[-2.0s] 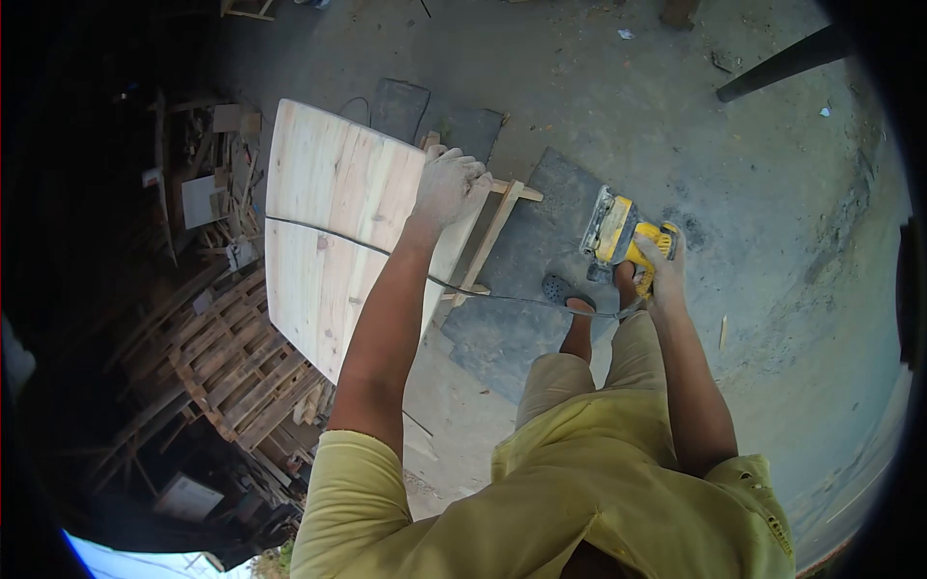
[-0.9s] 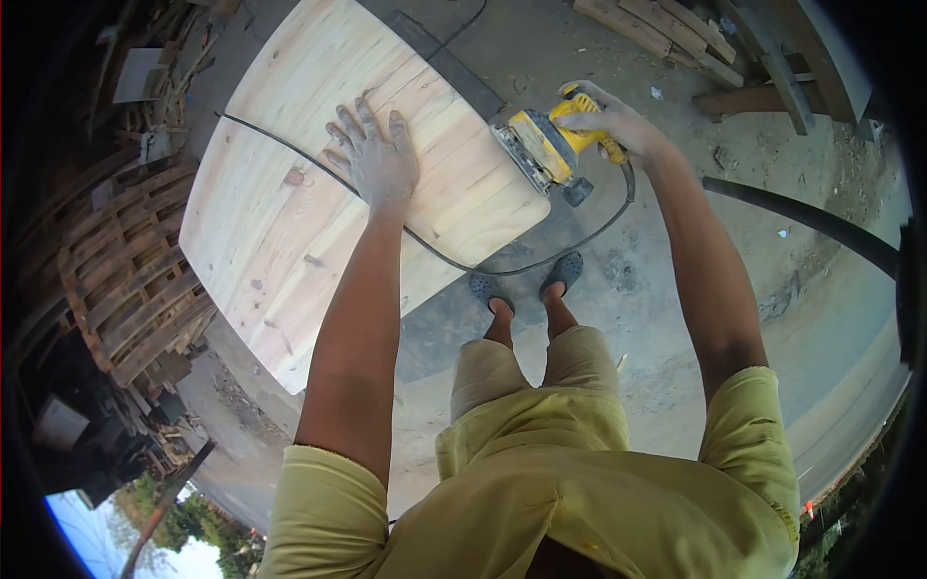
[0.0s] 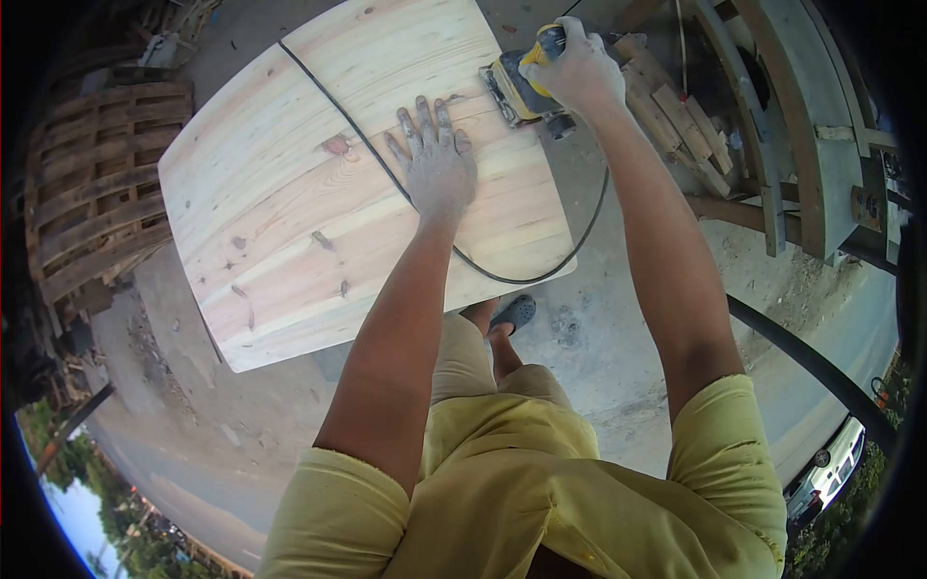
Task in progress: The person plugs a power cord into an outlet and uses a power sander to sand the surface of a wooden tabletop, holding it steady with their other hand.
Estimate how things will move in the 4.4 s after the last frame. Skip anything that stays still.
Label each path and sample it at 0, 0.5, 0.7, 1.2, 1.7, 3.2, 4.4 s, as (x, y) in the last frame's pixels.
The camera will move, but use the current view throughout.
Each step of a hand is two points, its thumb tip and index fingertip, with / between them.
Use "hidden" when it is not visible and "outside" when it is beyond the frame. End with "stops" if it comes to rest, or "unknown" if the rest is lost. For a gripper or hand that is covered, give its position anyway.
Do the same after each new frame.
yellow and black power sander: (529, 83) (517, 110) (467, 21) (484, 13) outside outside (601, 236)
left hand: (458, 132)/(437, 99) (461, 132)/(434, 100) (463, 132)/(433, 102) (441, 107)/(402, 89) (424, 76)/(383, 64) (425, 88)/(379, 82) unknown
right hand: (531, 71)/(568, 28) (528, 119)/(546, 60) (473, 24)/outside (499, 18)/outside outside outside (615, 221)/(603, 199)

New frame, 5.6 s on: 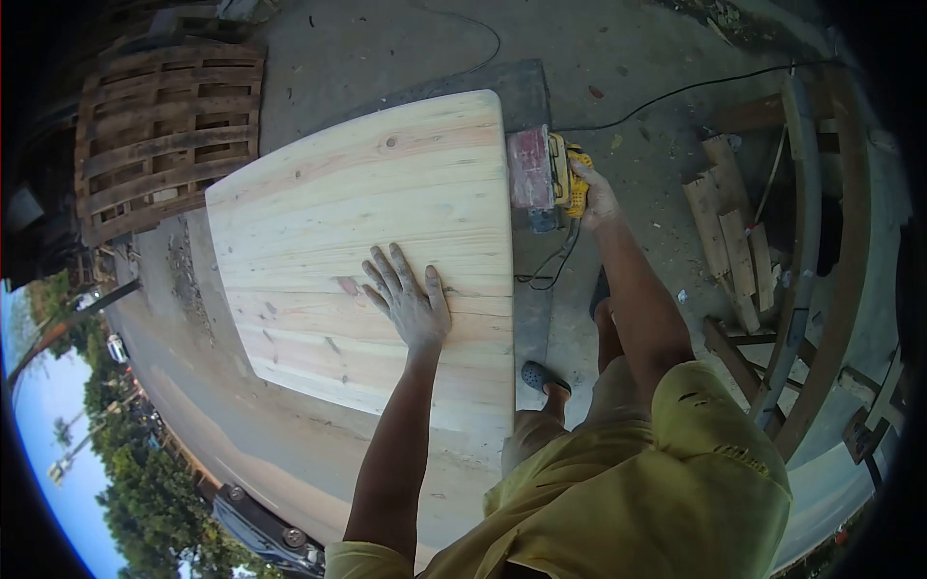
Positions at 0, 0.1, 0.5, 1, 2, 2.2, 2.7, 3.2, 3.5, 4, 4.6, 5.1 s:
yellow and black power sander: (549, 175) (547, 142) (531, 153) (534, 174) (499, 108) (480, 133) (461, 171) (536, 194) (515, 195) (536, 223) (541, 135) (541, 359)
right hand: (570, 160)/(558, 159) (572, 128)/(559, 126) (544, 164)/(574, 116) (544, 185)/(577, 131) (517, 118)/(510, 56) (498, 142)/(476, 82) (486, 187)/(434, 143) (541, 199)/(577, 151) (526, 206)/(546, 140) (546, 226)/(576, 171) (554, 132)/(575, 97) (550, 369)/(582, 325)

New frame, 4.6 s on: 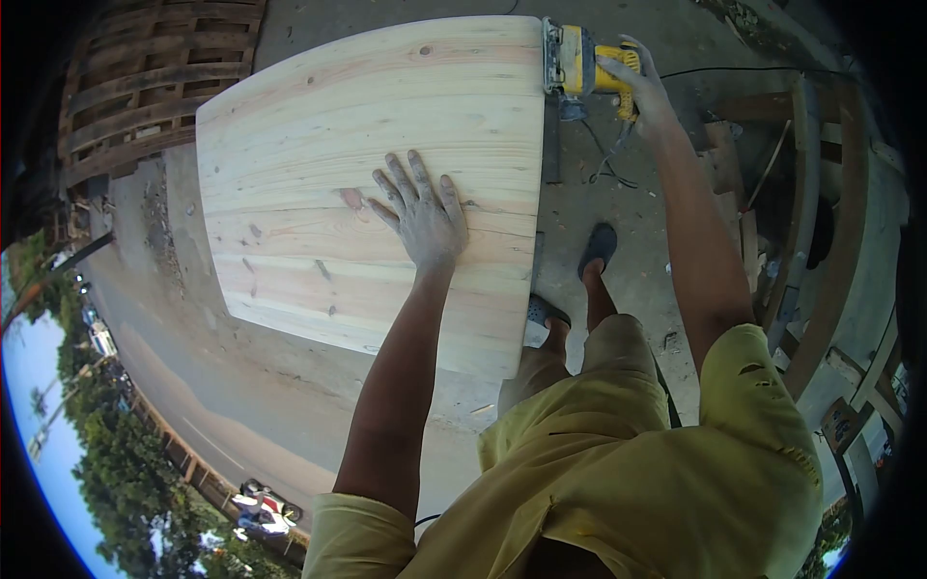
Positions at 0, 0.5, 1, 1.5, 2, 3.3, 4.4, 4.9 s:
yellow and black power sander: (582, 65) (563, 286) (530, 313) (534, 368) (553, 238) (539, 362) (537, 37) (553, 101)
left hand: (443, 179)/(408, 153) (447, 181)/(408, 153) (432, 184)/(409, 153) (437, 184)/(410, 154) (439, 183)/(410, 154) (440, 183)/(409, 155) (542, 195)/(500, 164) (522, 244)/(489, 214)
right hand: (599, 62)/(617, 40) (573, 297)/(607, 253) (544, 324)/(535, 286) (543, 389)/(535, 364) (564, 247)/(584, 196) (546, 386)/(553, 355) (558, 43)/(546, 4) (568, 117)/(554, 59)

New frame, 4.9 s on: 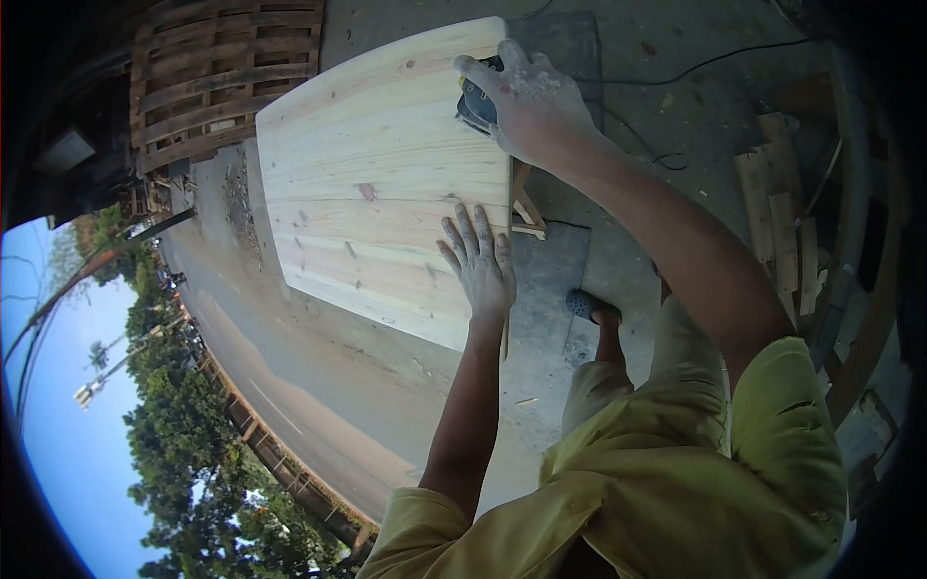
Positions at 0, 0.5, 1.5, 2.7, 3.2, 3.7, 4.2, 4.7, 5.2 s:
yellow and black power sander: (479, 98) (528, 223) (545, 154) (470, 28) (474, 83) (474, 86) (526, 14) (498, 72) (549, 99)
left hand: (497, 233)/(468, 205) (449, 125)/(417, 105) (449, 125)/(416, 107) (423, 135)/(413, 114) (424, 128)/(396, 114) (426, 127)/(397, 115) unknown
right hand: (503, 110)/(470, 60) (535, 248)/(557, 198) (549, 165)/(585, 124) (478, 23)/outside (502, 85)/(464, 47) (500, 113)/(470, 57) (527, 9)/outside (517, 94)/(516, 36) (558, 84)/(586, 67)

